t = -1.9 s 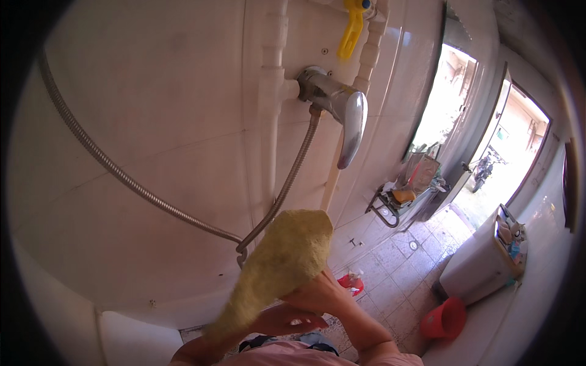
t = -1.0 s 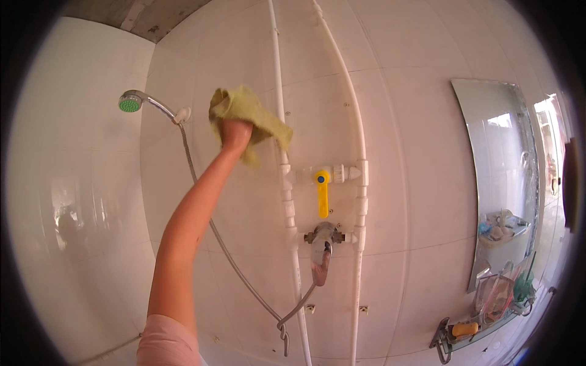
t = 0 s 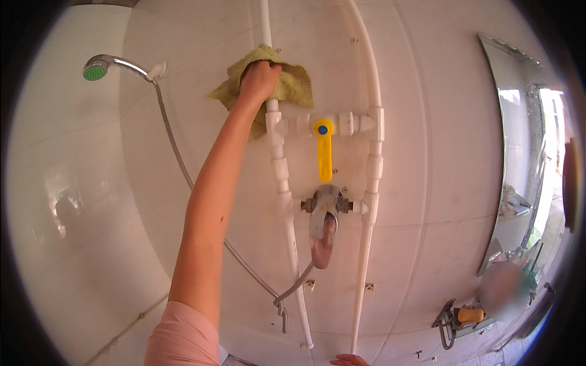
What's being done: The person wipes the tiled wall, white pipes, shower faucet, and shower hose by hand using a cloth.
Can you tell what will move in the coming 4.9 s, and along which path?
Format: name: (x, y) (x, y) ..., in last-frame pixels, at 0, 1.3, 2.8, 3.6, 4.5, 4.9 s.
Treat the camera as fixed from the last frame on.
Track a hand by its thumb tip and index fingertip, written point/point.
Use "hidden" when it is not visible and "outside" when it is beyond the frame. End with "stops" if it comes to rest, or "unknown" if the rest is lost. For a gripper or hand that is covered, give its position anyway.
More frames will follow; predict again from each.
yellow-green cloth: (275, 78) (279, 114) (281, 161) (280, 181) (298, 110) (296, 127)
left hand: (278, 67)/(270, 68) (278, 101)/(280, 106) (286, 154)/(286, 151) (294, 181)/(290, 178) (301, 117)/(296, 106) (288, 136)/(294, 122)
right hand: outside/(338, 364) outside outside outside outside outside

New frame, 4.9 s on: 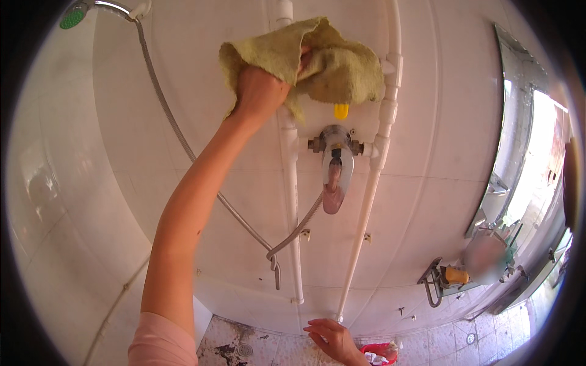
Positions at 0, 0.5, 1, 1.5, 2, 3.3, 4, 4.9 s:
yellow-green cloth: (304, 62) (264, 146) (268, 150) (278, 155) (286, 219) (294, 217) (271, 269) (165, 298)
metal shower hose: (271, 253) (271, 253) (271, 253) (271, 253) (271, 253) (271, 253) (271, 253) (263, 276)
left hand: (293, 71)/(303, 57) (249, 144)/(228, 125) (285, 142)/(266, 122) (296, 144)/(289, 131) (300, 215)/(308, 206) (312, 223)/(313, 210) (293, 272)/(291, 261) (278, 318)/(279, 309)
right hand: (315, 333)/(312, 329) (322, 338)/(319, 333) (319, 333)/(316, 328) (309, 333)/(305, 327) (300, 340)/(297, 334) (299, 340)/(296, 335) (289, 347)/(285, 342) (291, 258)/(292, 262)

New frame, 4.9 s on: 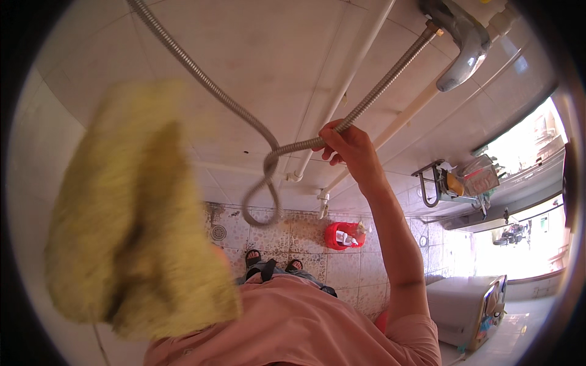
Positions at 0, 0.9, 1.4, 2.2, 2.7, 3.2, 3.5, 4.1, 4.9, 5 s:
yellow-green cloth: (137, 220) (325, 109) (313, 132) (293, 171) (279, 176) (298, 237) (330, 241) (315, 205) (315, 207) (315, 210)
metal shower hose: (275, 154) (245, 116) (247, 128) (270, 110) stops
left hand: (285, 206)/(284, 194) (312, 157)/(308, 149) (312, 176)/(310, 169) (307, 155)/(303, 149) (276, 158)/(286, 156) (316, 245)/(322, 232) (305, 250)/(308, 239) (284, 249)/(286, 247) (298, 257)/(299, 256) (299, 259)/(300, 258)
right hand: (326, 129)/(321, 134) (286, 87)/(274, 101) (293, 96)/(273, 109) (364, 175)/(350, 170) (377, 230)/(366, 227) (346, 240)/(330, 236) (348, 236)/(335, 233) (312, 203)/(316, 202) (311, 200)/(310, 206) (313, 201)/(310, 207)

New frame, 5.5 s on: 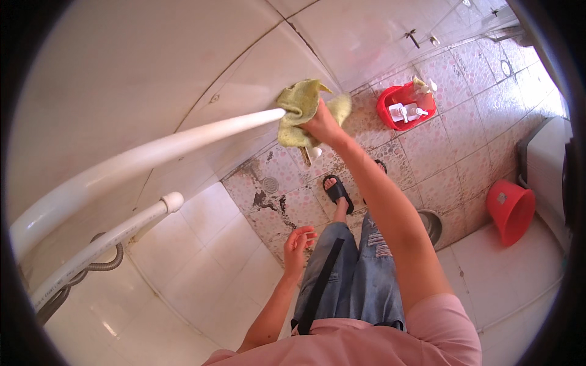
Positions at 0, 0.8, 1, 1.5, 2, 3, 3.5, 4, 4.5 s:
yellow-green cloth: (302, 110) (299, 108) (304, 105) (283, 120) (293, 120) (314, 116) (309, 118) (303, 108) (304, 111)
left hand: (305, 234)/(311, 229) (310, 235)/(315, 231) (309, 233)/(315, 229) (304, 233)/(309, 229) (305, 236)/(309, 230) (286, 200)/(283, 184) (317, 161)/(311, 147) (319, 163)/(313, 148) (313, 161)/(309, 148)
right hand: (292, 113)/(291, 104) (285, 118)/(284, 108) (295, 107)/(292, 102) (263, 141)/(263, 127) (249, 140)/(258, 127) (363, 104)/(346, 103) (311, 123)/(307, 128) (316, 110)/(302, 109) (309, 113)/(302, 121)

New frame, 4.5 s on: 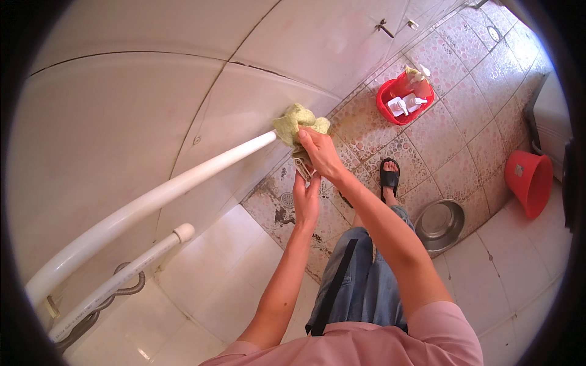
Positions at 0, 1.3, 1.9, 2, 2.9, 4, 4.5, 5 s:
yellow-green cloth: (299, 124) (325, 131) (271, 200) (260, 175) (300, 143) (295, 146) (299, 140) (294, 151)
left hand: (316, 171)/(311, 159) (323, 175)/(313, 156) (255, 203)/(266, 185) (262, 187)/(266, 165) (291, 134)/(297, 134) (288, 130)/(297, 130) (295, 124)/(300, 130) (281, 136)/(296, 133)
right hand: (302, 126)/(300, 134) (325, 137)/(328, 141) (354, 200)/(350, 196) (351, 198)/(346, 197) (366, 190)/(359, 195) (366, 199)/(359, 204) (368, 201)/(360, 207) (370, 208)/(363, 213)

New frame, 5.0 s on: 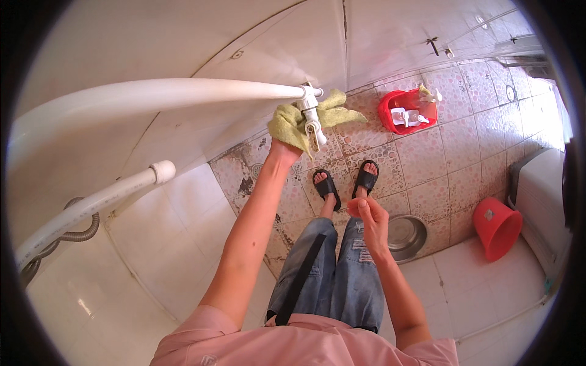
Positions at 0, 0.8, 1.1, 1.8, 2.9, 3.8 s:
yellow-green cloth: (302, 121) (317, 111) (298, 115) (297, 120) (302, 125) (310, 129)
left hand: (295, 102)/(310, 104) (301, 88)/(320, 94) (292, 97)/(309, 98) (305, 113)/(306, 111) (309, 111)/(315, 117) (306, 117)/(317, 115)

